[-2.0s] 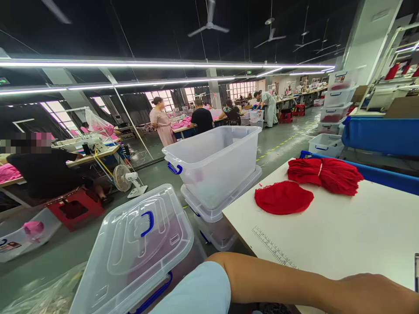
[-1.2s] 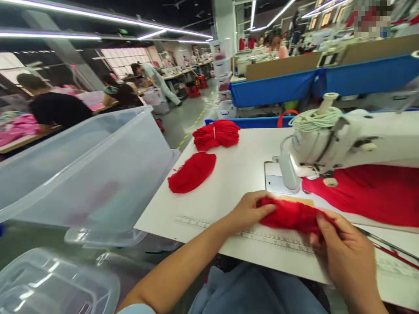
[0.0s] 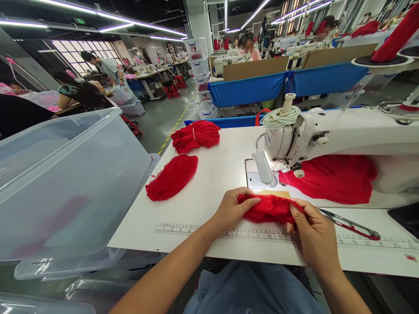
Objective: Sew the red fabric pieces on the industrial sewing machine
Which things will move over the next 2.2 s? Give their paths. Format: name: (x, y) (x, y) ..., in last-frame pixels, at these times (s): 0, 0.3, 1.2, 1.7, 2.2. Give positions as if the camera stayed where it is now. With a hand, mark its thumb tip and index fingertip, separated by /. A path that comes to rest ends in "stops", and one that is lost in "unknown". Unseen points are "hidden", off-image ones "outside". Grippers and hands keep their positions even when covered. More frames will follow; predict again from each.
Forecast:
left hand: (262, 198)/(257, 204) (263, 202)/(254, 204) (263, 206)/(261, 212) (266, 208)/(269, 207) (257, 194)/(261, 200)
right hand: (289, 204)/(284, 204) (290, 205)/(285, 204) (271, 201)/(266, 203) (279, 209)/(274, 209) unknown

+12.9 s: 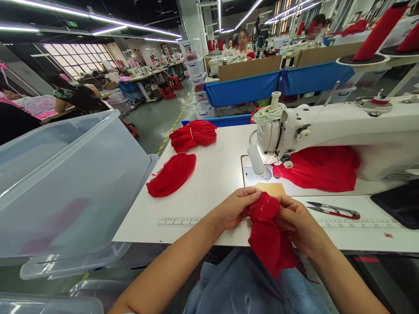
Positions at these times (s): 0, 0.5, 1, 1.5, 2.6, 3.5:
small red fabric piece: (270, 233) (270, 236) (268, 234) (241, 221) (259, 186) (263, 181)
left hand: (268, 191)/(259, 202) (270, 200)/(265, 210) (267, 199)/(261, 206) (244, 196)/(238, 205) (251, 187)/(252, 191) (256, 177)/(259, 179)
right hand: (271, 209)/(271, 210) (267, 204)/(266, 206) (259, 213)/(260, 207) (238, 211)/(240, 208) (267, 191)/(256, 191) (275, 185)/(269, 188)

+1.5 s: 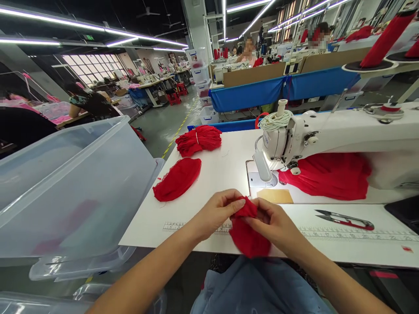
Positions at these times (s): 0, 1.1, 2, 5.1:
small red fabric piece: (248, 229) (265, 192) (269, 187) (273, 178)
left hand: (251, 203)/(245, 211) (257, 193)/(258, 197) (262, 183)/(265, 185) (265, 183)/(265, 188)
right hand: (245, 217)/(247, 214) (273, 197)/(263, 197) (282, 191)/(275, 195) (279, 183)/(271, 184)

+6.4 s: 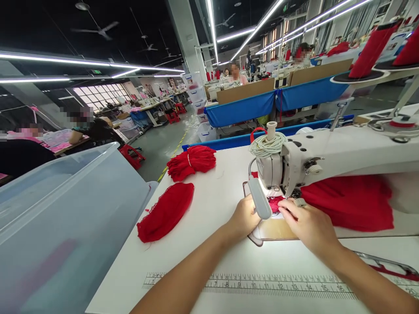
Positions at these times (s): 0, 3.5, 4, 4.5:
left hand: (267, 210)/(266, 215) (266, 217)/(263, 226) (269, 217)/(267, 221) (266, 214)/(273, 215)
right hand: (285, 205)/(282, 211) (288, 217)/(279, 223) (287, 218)/(277, 222) (283, 210)/(280, 215)

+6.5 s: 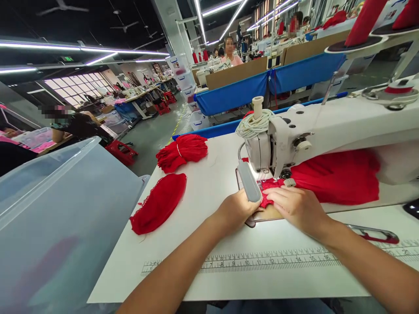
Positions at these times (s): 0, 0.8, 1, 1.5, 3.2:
right hand: (276, 197)/(266, 200) (280, 193)/(274, 200) (279, 192)/(271, 196) (281, 194)/(272, 197) (275, 191)/(277, 200)

